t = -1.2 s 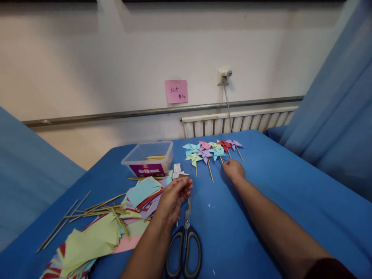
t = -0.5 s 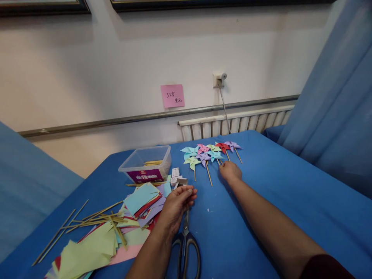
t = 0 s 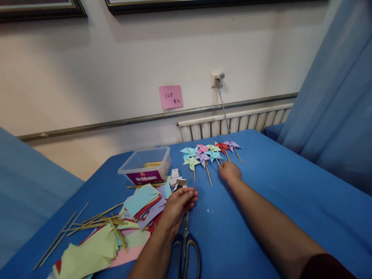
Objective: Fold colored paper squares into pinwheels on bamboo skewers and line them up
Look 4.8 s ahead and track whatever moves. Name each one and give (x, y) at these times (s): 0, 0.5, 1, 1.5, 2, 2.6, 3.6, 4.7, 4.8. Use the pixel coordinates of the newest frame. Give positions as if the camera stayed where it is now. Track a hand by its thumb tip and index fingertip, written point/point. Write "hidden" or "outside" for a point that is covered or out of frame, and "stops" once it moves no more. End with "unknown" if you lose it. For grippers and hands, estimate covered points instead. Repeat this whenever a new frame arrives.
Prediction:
light blue slit paper square: (141, 199) (141, 199) (141, 199) (146, 198) (143, 199) (166, 179) (198, 191) (195, 189) (196, 189)
left hand: (195, 192)/(194, 190) (200, 195)/(197, 193) (166, 199)/(162, 193) (152, 200)/(150, 205) (149, 199)/(146, 209) (164, 178)/(160, 175) (186, 194)/(192, 196) (192, 187)/(191, 186) (192, 188)/(190, 187)
right hand: (221, 166)/(222, 169) (219, 166)/(221, 171) (194, 201)/(197, 207) (195, 203)/(197, 208) (196, 205)/(198, 209) (196, 190)/(195, 202) (210, 175)/(206, 180) (202, 186)/(202, 182) (201, 187)/(201, 186)

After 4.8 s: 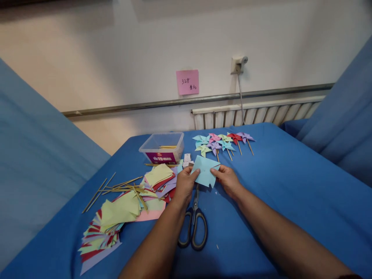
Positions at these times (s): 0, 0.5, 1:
light blue slit paper square: (206, 170) (204, 174) (200, 177)
pale yellow paper square: (159, 174) (159, 174) (150, 176)
left hand: (202, 169)/(200, 169) (177, 175)/(173, 167) (158, 177)/(161, 177)

